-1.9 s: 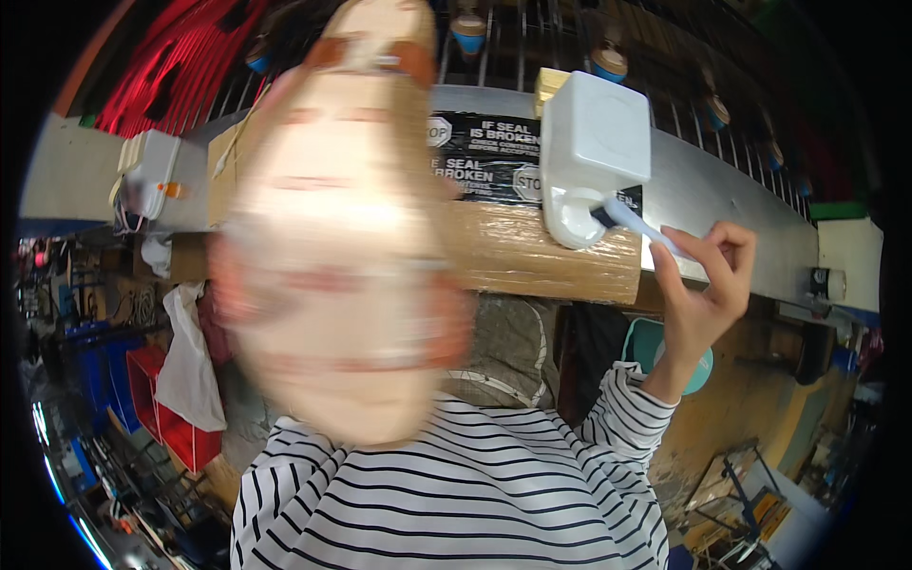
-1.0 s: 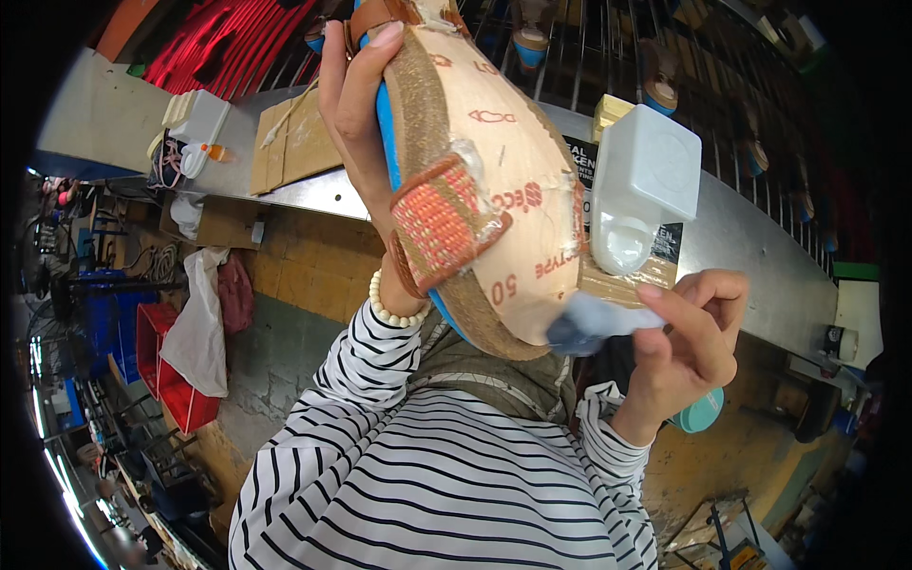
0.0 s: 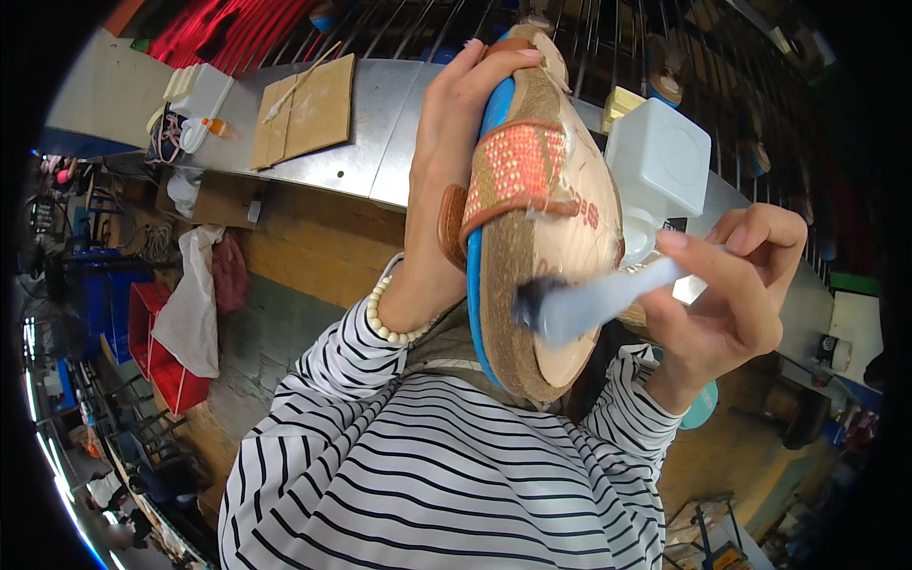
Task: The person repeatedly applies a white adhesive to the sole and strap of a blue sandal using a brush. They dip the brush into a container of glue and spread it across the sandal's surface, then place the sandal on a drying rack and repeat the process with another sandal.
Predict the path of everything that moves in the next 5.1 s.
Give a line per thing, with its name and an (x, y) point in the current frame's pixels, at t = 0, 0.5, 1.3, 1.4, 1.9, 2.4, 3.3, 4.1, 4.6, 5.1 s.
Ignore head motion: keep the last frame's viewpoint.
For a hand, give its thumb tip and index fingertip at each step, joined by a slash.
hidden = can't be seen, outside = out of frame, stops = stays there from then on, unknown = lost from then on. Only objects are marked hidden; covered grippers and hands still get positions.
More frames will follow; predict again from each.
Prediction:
pale blue glue brush: (606, 295) (615, 296) (584, 297) (607, 303) (672, 263) (740, 262) hidden (731, 261) (732, 267) (662, 261)
cork sandal on blue last: (539, 221) (536, 252) (464, 290) (461, 282) (484, 215) (420, 21) outside outside hidden hidden
cork sandal on blue last: (531, 24) (531, 24) (531, 24) (531, 24) (531, 24) (531, 24) (531, 24) outside (275, 173) (344, 183)
left hand: (561, 191)/(521, 68) (582, 249)/(571, 119) (487, 413)/(602, 305) (479, 413)/(596, 302) (417, 343)/(473, 152) (391, 25)/(443, 33) outside outside (261, 149)/(311, 127) (237, 155)/(400, 93)
right hand: (621, 291)/(670, 235) (617, 301)/(669, 222) (616, 304)/(613, 209) (621, 313)/(611, 226) (675, 281)/(676, 237) (737, 278)/(733, 280) (727, 277)/(738, 279) (728, 275)/(729, 278) (733, 287)/(738, 280) (665, 280)/(677, 267)

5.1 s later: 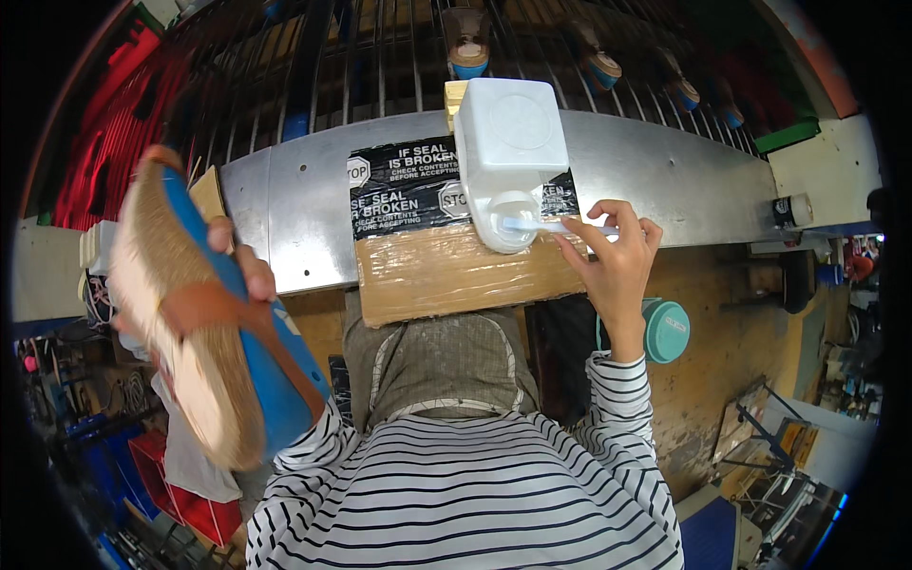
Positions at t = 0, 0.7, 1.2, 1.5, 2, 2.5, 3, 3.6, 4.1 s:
pale blue glue brush: (556, 227) (551, 219) (455, 212) (492, 125) (536, 285) (523, 258) (542, 260) (530, 335) (545, 349)
cork sandal on blue last: (214, 313) (314, 268) (365, 256) (401, 262) (421, 261) (401, 275) (391, 298) (380, 307) (399, 287)
left hand: (132, 332)/(221, 220) (226, 303)/(288, 221) (337, 395)/(388, 239) (406, 470)/(391, 224) (383, 443)/(405, 218) (297, 332)/(392, 204) (300, 310)/(398, 191) (290, 255)/(376, 145) (260, 157)/(290, 74)
right hand: (568, 242)/(572, 225) (564, 227)/(578, 201) (498, 230)/(537, 157) (540, 166)/(572, 119) (509, 278)/(551, 191) (513, 261)/(544, 188) (539, 249)/(571, 176) (509, 321)/(542, 246) (534, 319)/(558, 258)

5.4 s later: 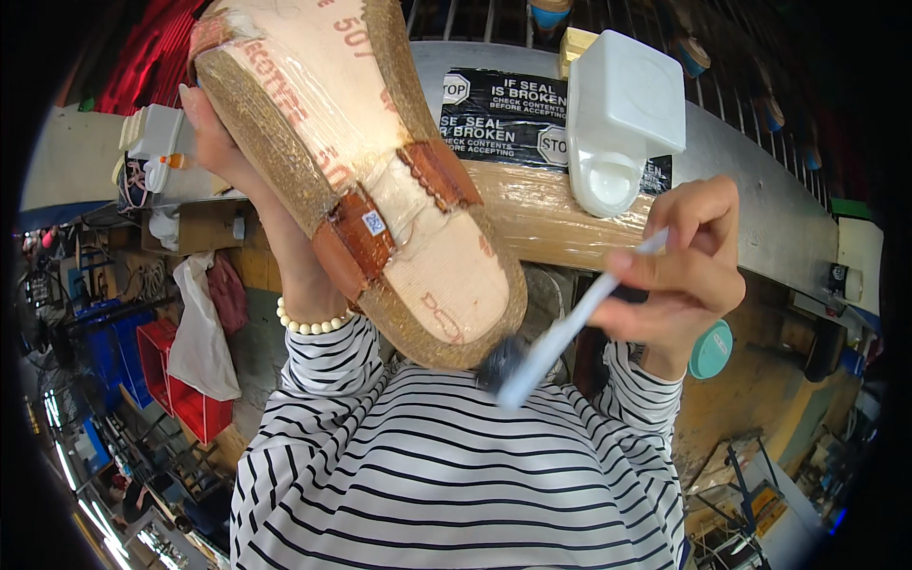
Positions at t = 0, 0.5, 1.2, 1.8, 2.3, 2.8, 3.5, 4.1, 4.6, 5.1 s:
pale blue glue brush: (570, 325) (579, 335) (649, 232) (657, 207) (671, 169) (730, 242) (689, 189) (669, 306) (624, 269) (623, 279)
cork sandal on blue last: (356, 164) (382, 192) (306, 160) (224, 147) (496, 159) (561, 186) (535, 172) (497, 187) (465, 176) (472, 182)
left hand: (184, 125)/(198, 65) (274, 107)/(263, 41) (201, 235)/(188, 91) (265, 88)/(191, 41) (400, 208)/outside (482, 290)/outside (498, 196)/outside (490, 130)/(394, 36) (410, 65)/(317, 6) (439, 85)/outside
right hand: (562, 314)/(605, 257) (563, 328)/(601, 259) (646, 244)/(672, 217) (679, 224)/(690, 219) (660, 208)/(762, 141) (730, 240)/(801, 182) (714, 219)/(778, 164) (648, 290)/(724, 220) (607, 258)/(680, 183) (619, 269)/(692, 191)

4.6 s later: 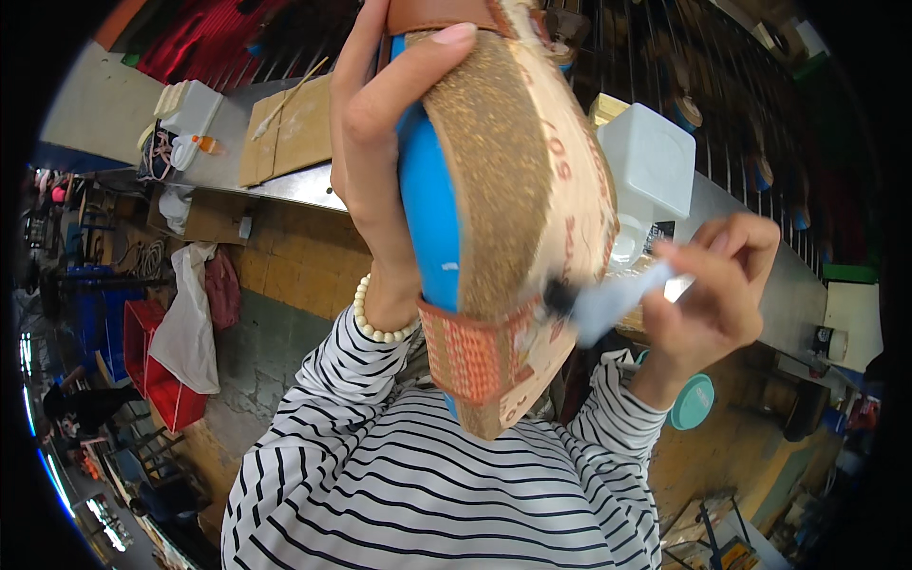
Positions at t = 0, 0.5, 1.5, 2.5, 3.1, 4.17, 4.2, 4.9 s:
pale blue glue brush: (620, 296) (619, 303) (667, 284) (601, 339) (607, 353) (774, 220) (771, 231) (736, 270)
cork sandal on blue last: (506, 207) (509, 214) (502, 171) (514, 198) (473, 217) (404, 105) (407, 98) outside
left hand: (476, 110)/(420, 43) (496, 131)/(436, 40) (469, 163)/(372, 57) (543, 158)/(398, 33) (432, 102)/(388, 42) (342, 128)/(409, 86) (339, 125)/(407, 85) outside
right hand: (607, 288)/(670, 231) (616, 295)/(679, 237) (658, 290)/(674, 277) (579, 342)/(639, 291) (611, 341)/(668, 290) (761, 236)/(761, 237) (760, 248)/(759, 250) (734, 287)/(731, 290)

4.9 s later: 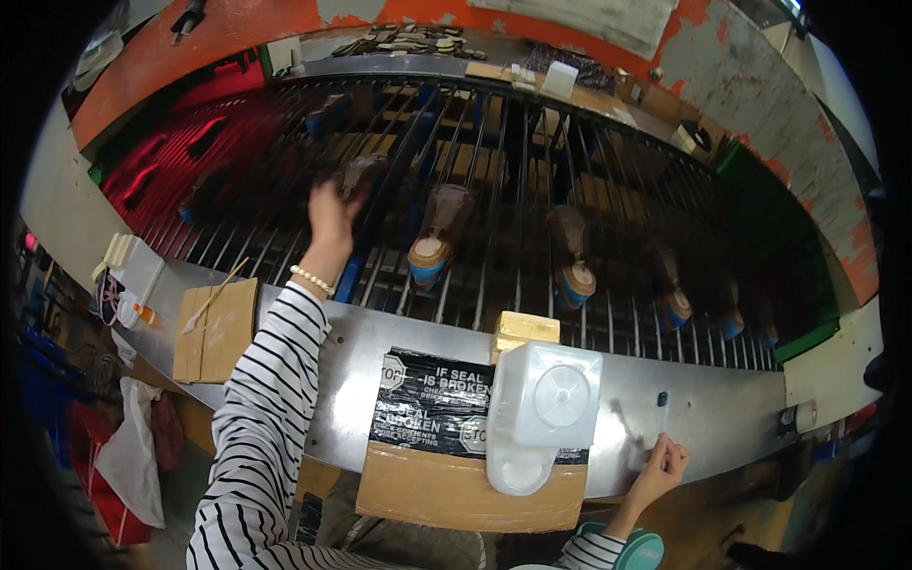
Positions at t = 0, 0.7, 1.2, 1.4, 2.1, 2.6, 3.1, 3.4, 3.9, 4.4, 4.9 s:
pale blue glue brush: (663, 420) (656, 414) (574, 474) (570, 477) (563, 479) outside (571, 534) outside outside outside outside
cork sandal on blue last: (356, 182) (344, 199) (332, 217) stops
cork sandal on blue last: (436, 235) (305, 273) (226, 435) (249, 489) (232, 506) (406, 539) (454, 568) outside outside (448, 569) outside
left hand: (342, 178)/(345, 171) (246, 286)/(323, 258) (173, 415)/(291, 394) (202, 471)/(301, 427) (203, 494)/(289, 484) outside/(392, 479) outside/(426, 504) outside/(431, 508) outside/(446, 512) outside/(427, 496) outside/(443, 502)
right hand: (662, 438)/(660, 441) (658, 436)/(657, 437) (584, 487)/(591, 477) (574, 489)/(588, 478) (583, 491)/(592, 488) outside/(554, 548) (575, 558)/(629, 527) outside/(626, 540) outside outside/(591, 551) outside/(576, 557)

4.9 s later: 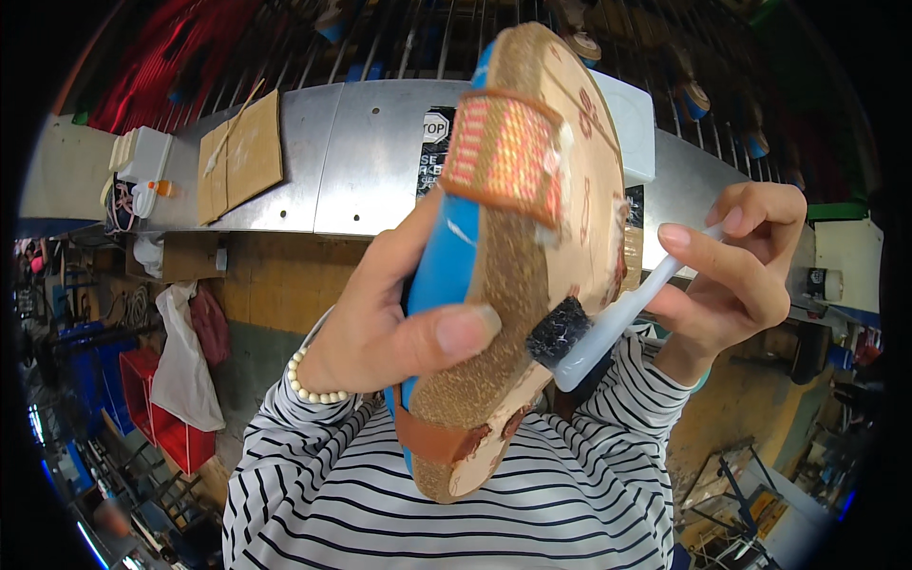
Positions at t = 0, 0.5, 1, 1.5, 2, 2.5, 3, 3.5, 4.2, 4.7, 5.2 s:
pale blue glue brush: (623, 311) (612, 353) (601, 300) (621, 360) (636, 244) (583, 287) (597, 338) (595, 365) (593, 347) (647, 243) (658, 276)
cork sandal on blue last: (510, 264) (497, 263) (440, 227) (430, 231) (322, 199) (338, 197) (356, 191) (408, 218) (442, 222) (137, 161) (466, 218)
left hand: (475, 331)/(497, 180) (398, 216)/(470, 64) (210, 197)/(404, 38) (253, 169)/(371, 53) (171, 196)/(262, 76) (168, 268)/(204, 148) (162, 201)/(221, 111) (228, 162)/(328, 95) (310, 145)/(378, 106) (105, 361)/(127, 32) (337, 240)/(340, 43)
right hand: (605, 321)/(664, 227) (601, 355)/(654, 272) (613, 316)/(664, 241) (613, 348)/(658, 273) (646, 255)/(661, 250) (588, 314)/(645, 240) (582, 341)/(638, 277) (586, 366)/(630, 299) (591, 340)/(620, 281) (657, 258)/(675, 253) (671, 296)/(699, 254)

